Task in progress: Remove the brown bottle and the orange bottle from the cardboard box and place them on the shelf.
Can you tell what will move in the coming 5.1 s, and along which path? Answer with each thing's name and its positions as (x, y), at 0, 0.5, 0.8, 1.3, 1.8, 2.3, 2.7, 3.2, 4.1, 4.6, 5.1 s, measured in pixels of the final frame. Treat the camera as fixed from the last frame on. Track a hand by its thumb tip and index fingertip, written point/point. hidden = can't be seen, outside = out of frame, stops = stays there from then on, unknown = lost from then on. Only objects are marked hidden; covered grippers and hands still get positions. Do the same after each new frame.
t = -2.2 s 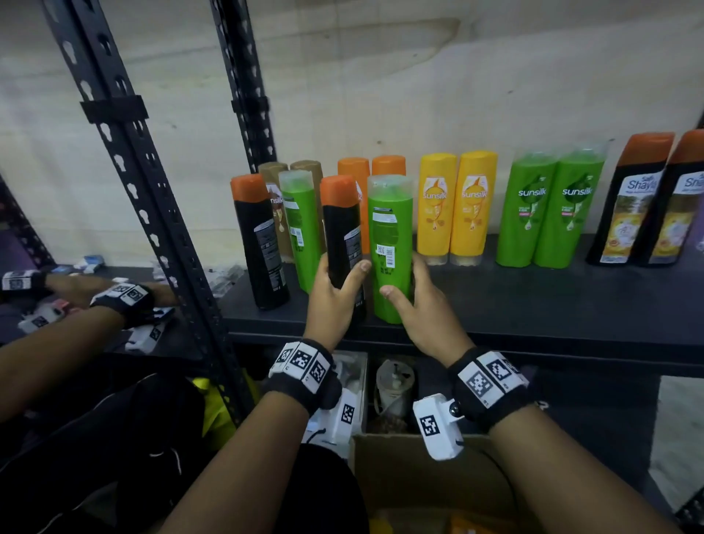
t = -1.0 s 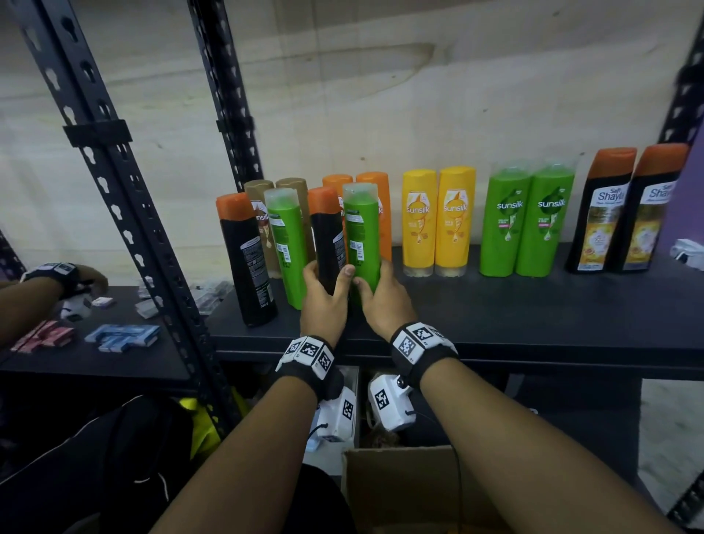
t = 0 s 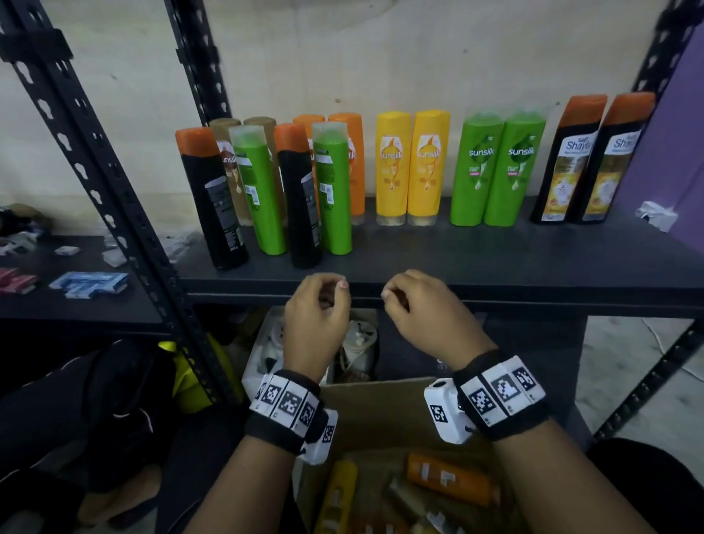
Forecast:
brown bottle: (416, 506) (416, 506) (416, 506) (416, 506) (416, 506) (443, 512) (411, 500) (402, 496) (412, 460) (402, 452) (404, 421)
orange bottle: (451, 479) (451, 479) (451, 479) (451, 479) (447, 469) (449, 475) (451, 479) (452, 482) (450, 469) (443, 450) (447, 427)
left hand: (342, 284)/(346, 284) (387, 396)/(376, 407) (392, 427)/(372, 435) (402, 483)/(391, 482) (407, 486)/(398, 484) (418, 513)/(430, 483) (395, 499)/(388, 480) (406, 516)/(407, 490) (420, 472)/(405, 456) (416, 432)/(395, 429) (419, 410)/(408, 404)
right hand: (388, 292)/(387, 299) (428, 424)/(424, 434) (444, 455)/(446, 474) (438, 476)/(436, 471) (425, 479)/(454, 453) (432, 481)/(456, 469) (447, 486)/(461, 472) (436, 476)/(454, 494) (438, 468)/(444, 478) (429, 430)/(435, 434) (436, 401)/(436, 403)

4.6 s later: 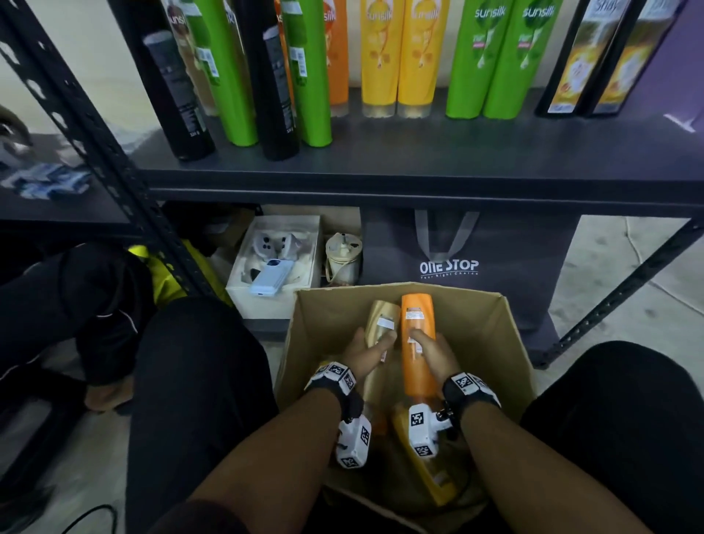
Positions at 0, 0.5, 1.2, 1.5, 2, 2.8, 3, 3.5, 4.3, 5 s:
brown bottle: (378, 347) (379, 316) (378, 222) (390, 146) (387, 36) (372, 63) (371, 61) (374, 59) stops
orange bottle: (418, 347) (423, 324) (446, 228) (456, 154) (492, 44) (444, 74) (437, 70) (433, 62) (427, 58) (422, 54)
left hand: (394, 330)/(375, 330) (396, 309)/(386, 305) (401, 205)/(384, 197) (417, 133)/(391, 122) outside (389, 43)/(372, 35) (388, 81)/(373, 69) (389, 118)/(359, 77) (379, 120)/(353, 81) (380, 125)/(350, 83)
right hand: (406, 330)/(412, 334) (414, 300)/(414, 303) (441, 206)/(444, 198) (448, 133)/(459, 128) (498, 7)/outside (440, 59)/(460, 50) (424, 74)/(451, 58) (416, 108)/(456, 64) (416, 123)/(440, 95) (418, 123)/(437, 94)

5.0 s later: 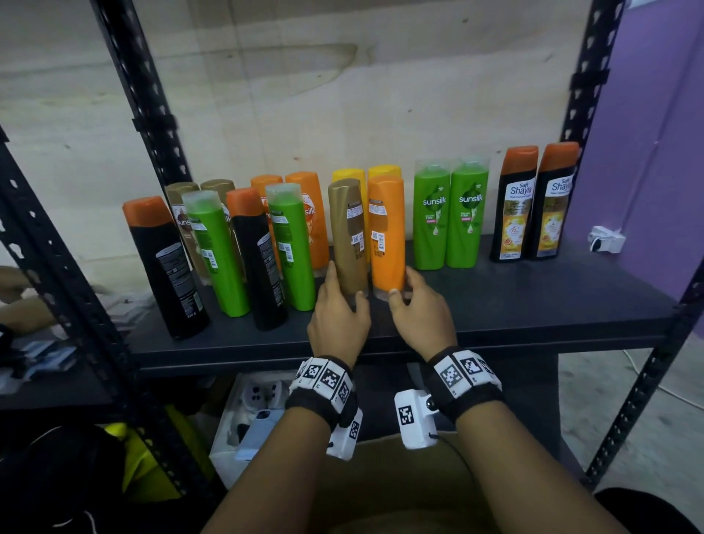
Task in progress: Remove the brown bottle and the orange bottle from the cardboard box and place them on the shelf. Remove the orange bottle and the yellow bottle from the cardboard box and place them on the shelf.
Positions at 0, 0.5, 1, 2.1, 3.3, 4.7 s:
left hand: (360, 293)/(330, 261) (368, 336)/(365, 311) (378, 470)/(370, 473) outside outside outside
right hand: (393, 289)/(405, 263) (405, 333)/(398, 324) (408, 454)/(410, 463) outside outside outside

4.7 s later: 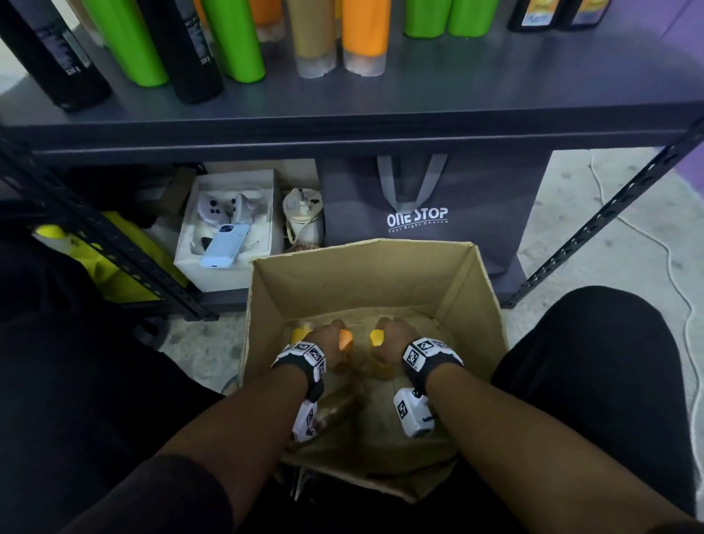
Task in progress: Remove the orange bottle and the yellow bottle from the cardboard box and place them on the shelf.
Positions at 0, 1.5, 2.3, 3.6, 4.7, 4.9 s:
orange bottle: (344, 344) (346, 306) (353, 260) outside outside outside
yellow bottle: (381, 347) (381, 308) (417, 261) outside outside outside
left hand: (347, 356)/(343, 329) (349, 282)/(347, 293) (363, 204)/(352, 203) outside outside outside
right hand: (373, 345)/(381, 327) (376, 271)/(375, 279) (426, 206)/(412, 206) outside (531, 24)/outside (528, 19)/outside

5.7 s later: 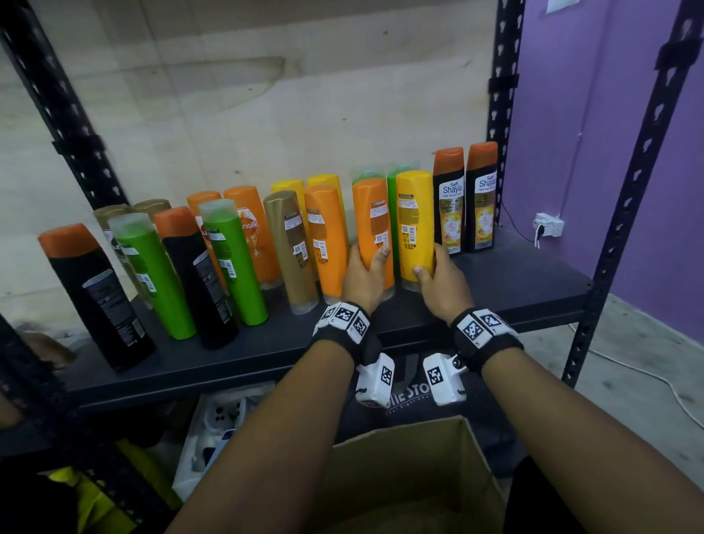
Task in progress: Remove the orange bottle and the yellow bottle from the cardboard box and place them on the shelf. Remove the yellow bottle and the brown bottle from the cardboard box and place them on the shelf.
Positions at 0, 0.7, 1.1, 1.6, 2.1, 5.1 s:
left hand: (385, 243)/(369, 235) (385, 254)/(373, 249) (373, 286)/(365, 270) (365, 359)/(377, 356) (341, 447)/(332, 465) outside
right hand: (417, 266)/(428, 244) (419, 269)/(431, 252) (424, 288)/(430, 266) (401, 380)/(389, 374) (378, 492)/(394, 498) outside

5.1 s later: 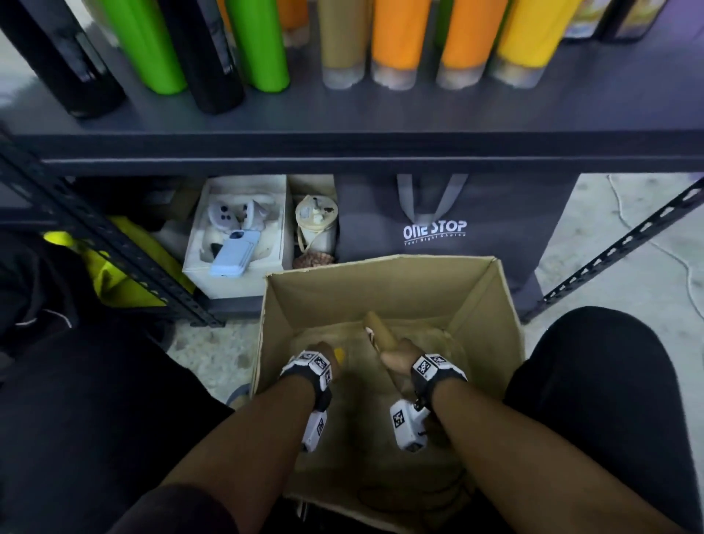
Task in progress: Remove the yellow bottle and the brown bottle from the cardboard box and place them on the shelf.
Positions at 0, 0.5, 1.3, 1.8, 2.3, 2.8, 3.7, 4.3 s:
yellow bottle: (337, 358) (343, 375) (362, 320) (423, 283) hidden hidden outside outside
brown bottle: (386, 347) (383, 333) (421, 290) (531, 245) outside hidden outside outside
left hand: (334, 364)/(324, 352) (347, 373)/(326, 347) (365, 290)/(349, 274) (400, 212)/(384, 199) (534, 24)/outside outside outside (543, 22)/outside
right hand: (373, 344)/(380, 347) (378, 361)/(390, 334) (403, 283)/(400, 283) (478, 235)/(469, 207) (645, 120)/(617, 80) outside outside outside

